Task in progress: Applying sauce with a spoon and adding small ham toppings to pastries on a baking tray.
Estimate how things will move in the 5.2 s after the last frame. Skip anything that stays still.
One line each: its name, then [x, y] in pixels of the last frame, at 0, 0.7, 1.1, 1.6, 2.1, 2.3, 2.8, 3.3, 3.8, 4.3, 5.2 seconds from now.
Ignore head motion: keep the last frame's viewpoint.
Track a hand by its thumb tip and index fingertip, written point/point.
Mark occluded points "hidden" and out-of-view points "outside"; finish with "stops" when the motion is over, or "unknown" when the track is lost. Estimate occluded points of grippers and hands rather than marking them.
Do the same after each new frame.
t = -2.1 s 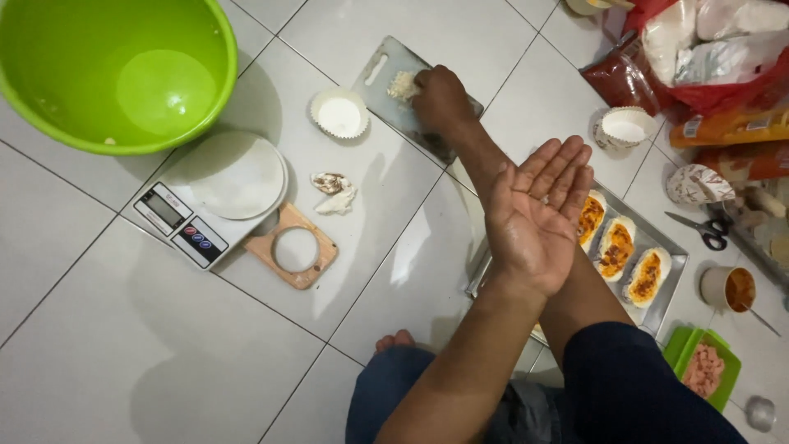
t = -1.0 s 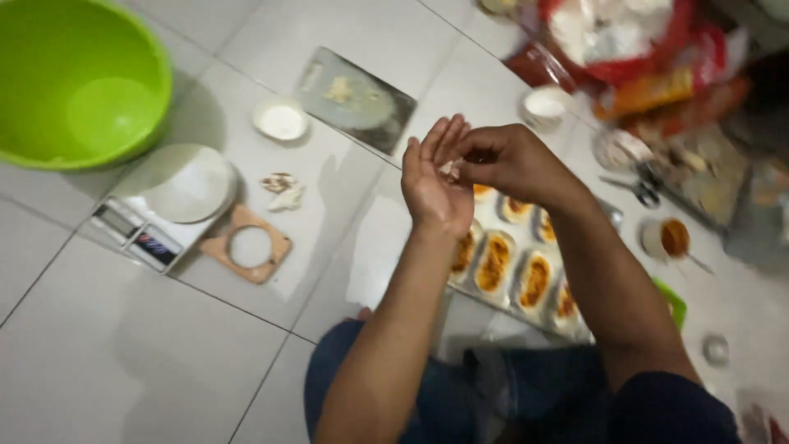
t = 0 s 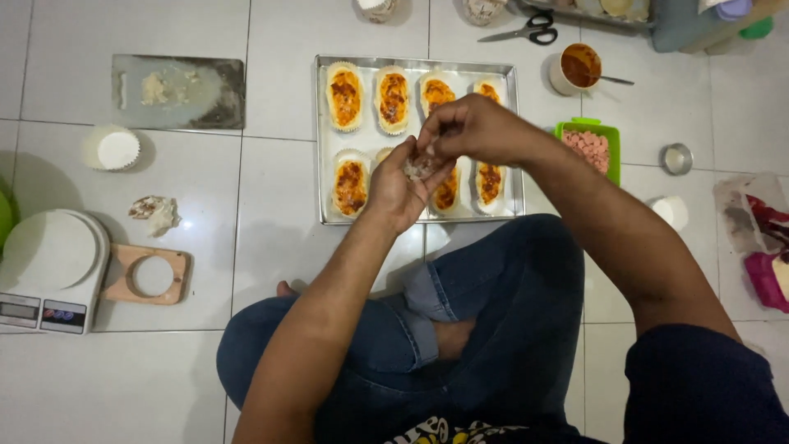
handful of chopped onion: [418, 166] [335, 138] [332, 137] [333, 138] [331, 139] [330, 139] [330, 140] [329, 140] [328, 139] [325, 141] [315, 143]
left hand: [407, 136]/[424, 138] [315, 108]/[345, 94] [310, 109]/[340, 93] [311, 110]/[340, 94] [311, 112]/[339, 96] [310, 112]/[338, 97] [306, 112]/[336, 96] [305, 111]/[334, 96] [304, 111]/[333, 95] [302, 112]/[333, 96] [288, 115]/[319, 95]
right hand: [437, 155]/[426, 145] [451, 192]/[450, 189] [458, 185]/[456, 180] [457, 170]/[453, 166] [456, 162]/[452, 157] [454, 161]/[452, 155] [451, 156]/[446, 149] [452, 153]/[446, 151] [474, 148]/[468, 142] [497, 166]/[491, 162] [500, 178]/[499, 177]

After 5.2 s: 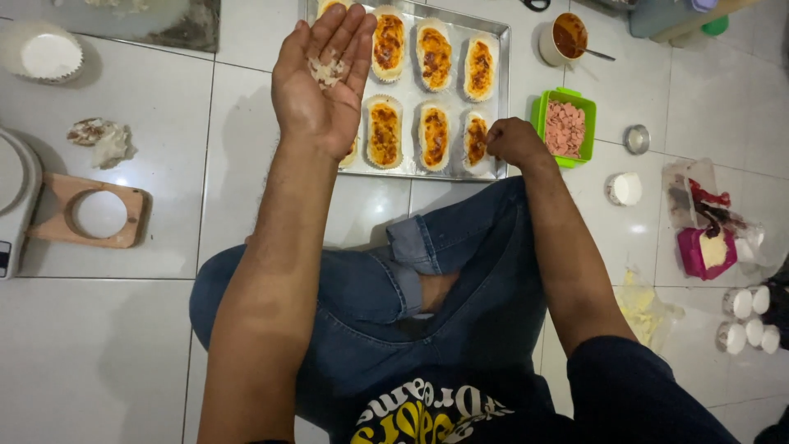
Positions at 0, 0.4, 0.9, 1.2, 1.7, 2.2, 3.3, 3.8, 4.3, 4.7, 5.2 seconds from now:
handful of chopped onion: [327, 70] [329, 69] [332, 72] [327, 74] [327, 75] [342, 84] [372, 89] [329, 68] stops
left hand: [300, 29]/[338, 12] [300, 27]/[340, 11] [308, 31]/[344, 16] [305, 34]/[340, 19] [301, 33]/[339, 20] [323, 42]/[359, 34] [344, 47]/[386, 48] [294, 25]/[336, 17] stops
right hand: [491, 149]/[490, 148] [489, 142]/[488, 139] [494, 129]/[486, 125] [490, 131]/[488, 122] [493, 133]/[490, 122] [492, 128]/[487, 124] [394, 85]/[392, 74] [388, 147]/[379, 137] [388, 145]/[386, 141] [387, 125]/[377, 117] [387, 114]/[383, 108]

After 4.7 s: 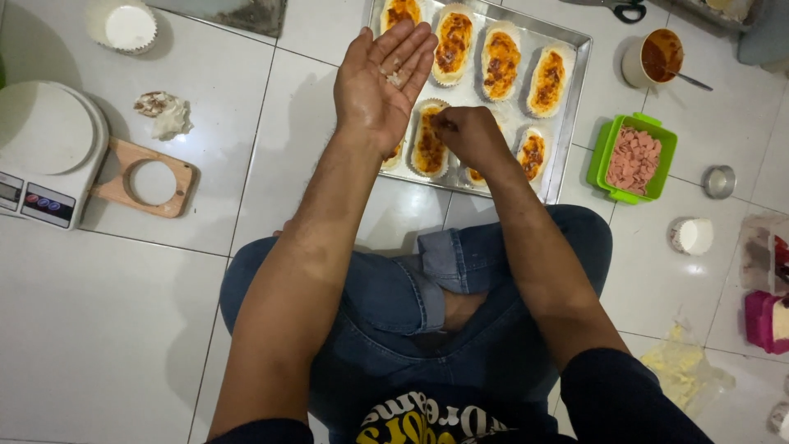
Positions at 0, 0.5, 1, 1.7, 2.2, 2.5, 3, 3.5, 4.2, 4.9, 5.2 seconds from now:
handful of chopped onion: [394, 78] [394, 77] [393, 78] [395, 78] [396, 80] [408, 96] [425, 120] hidden hidden hidden hidden
left hand: [365, 35]/[409, 25] [365, 33]/[409, 25] [365, 35]/[409, 26] [365, 35]/[410, 26] [370, 38]/[413, 31] [389, 49]/[431, 51] [403, 65]/[446, 82] [428, 81]/[461, 113] [404, 63]/[439, 71] [396, 53]/[434, 58] [396, 54]/[434, 57]
right hand: [444, 134]/[436, 125] [447, 123]/[443, 116] [446, 125]/[444, 121] [447, 119]/[440, 113] [447, 136]/[442, 129] [441, 145]/[435, 137] [466, 123]/[460, 100] [441, 141]/[443, 126] [550, 108]/[546, 100] [553, 100]/[550, 91] [562, 82]/[559, 71]

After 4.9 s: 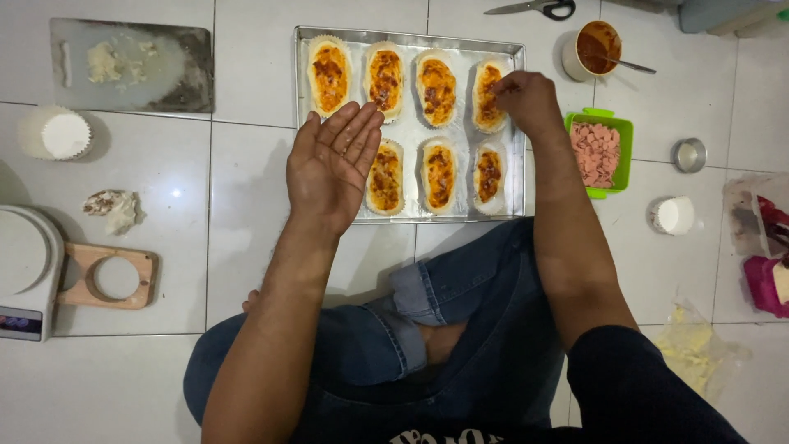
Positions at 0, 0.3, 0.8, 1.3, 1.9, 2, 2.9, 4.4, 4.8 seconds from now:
left hand: [312, 116]/[355, 107] [312, 117]/[355, 106] [309, 116]/[353, 104] [306, 117]/[353, 107] [304, 112]/[360, 103] [301, 108]/[362, 100] [340, 115]/[381, 107] [317, 114]/[374, 104] [291, 110]/[357, 95]
right hand: [501, 102]/[496, 93] [505, 82]/[500, 73] [510, 75]/[505, 67] [474, 89]/[479, 82] [454, 92]/[449, 86] [449, 96]/[448, 88] [383, 146]/[382, 136] [366, 158]/[367, 144] [391, 157]/[391, 147]

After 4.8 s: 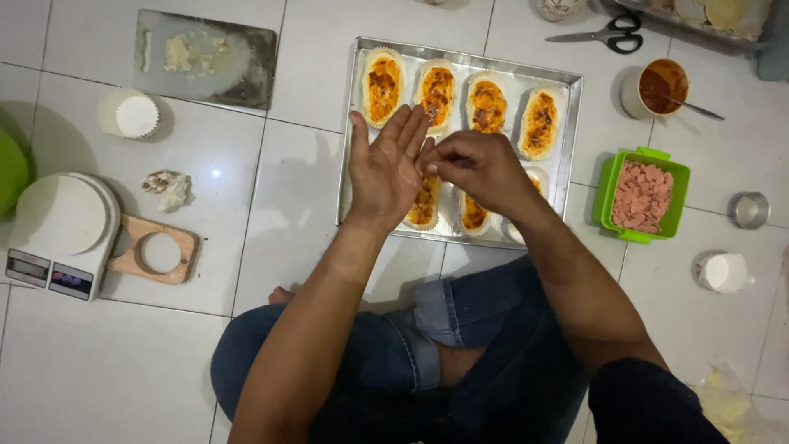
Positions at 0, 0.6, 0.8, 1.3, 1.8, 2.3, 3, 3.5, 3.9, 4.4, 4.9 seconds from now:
handful of pink ham slices: hidden hidden hidden hidden hidden hidden hidden [607, 176] [642, 180] [542, 172] [376, 152]
left hand: [344, 112]/[407, 103] [352, 115]/[389, 88] [333, 109]/[373, 89] [278, 93]/[323, 67] [316, 102]/[363, 84] [355, 115]/[387, 105] [344, 116]/[377, 105] [449, 137]/[476, 136] [589, 150]/[598, 164] [536, 117]/[564, 117] [355, 108]/[386, 93]
right hand: [433, 168]/[434, 158] [412, 179]/[413, 167] [441, 145]/[439, 135] [496, 107]/[493, 97] [560, 118]/[559, 106] [587, 192]/[590, 154] [585, 195]/[589, 162] [604, 188]/[609, 168] [638, 193]/[638, 173] [562, 185]/[549, 162] [390, 153]/[378, 137]

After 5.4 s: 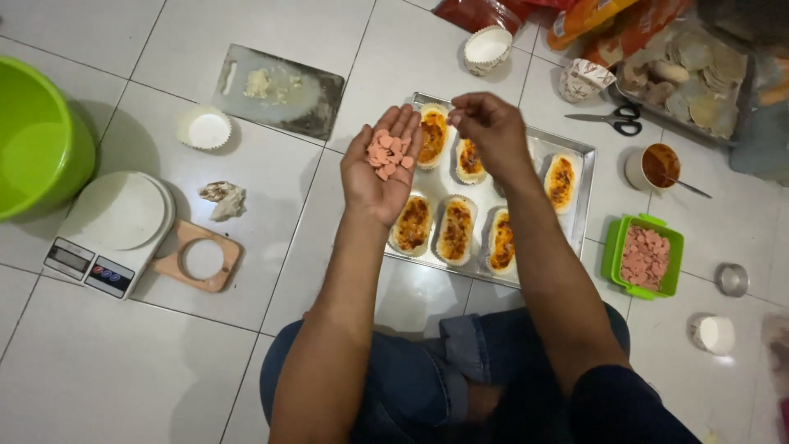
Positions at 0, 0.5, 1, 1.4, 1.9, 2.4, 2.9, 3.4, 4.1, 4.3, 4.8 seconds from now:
handful of pink ham slices: [388, 153] [395, 149] [400, 149] [403, 154] [394, 146] [401, 148] stops
left hand: [366, 123]/[394, 106] [367, 119]/[398, 100] [374, 119]/[404, 101] [386, 124]/[413, 107] [369, 118]/[396, 98] [375, 120]/[404, 100] stops
right hand: [452, 124]/[453, 104] [429, 154]/[431, 141] [448, 116]/[442, 106] [411, 149]/[408, 130] [451, 136]/[451, 132] [447, 154]/[451, 150] [439, 151]/[439, 136] [445, 148]/[446, 131] [456, 151]/[461, 140] [456, 147]/[460, 136] [451, 125]/[446, 113]

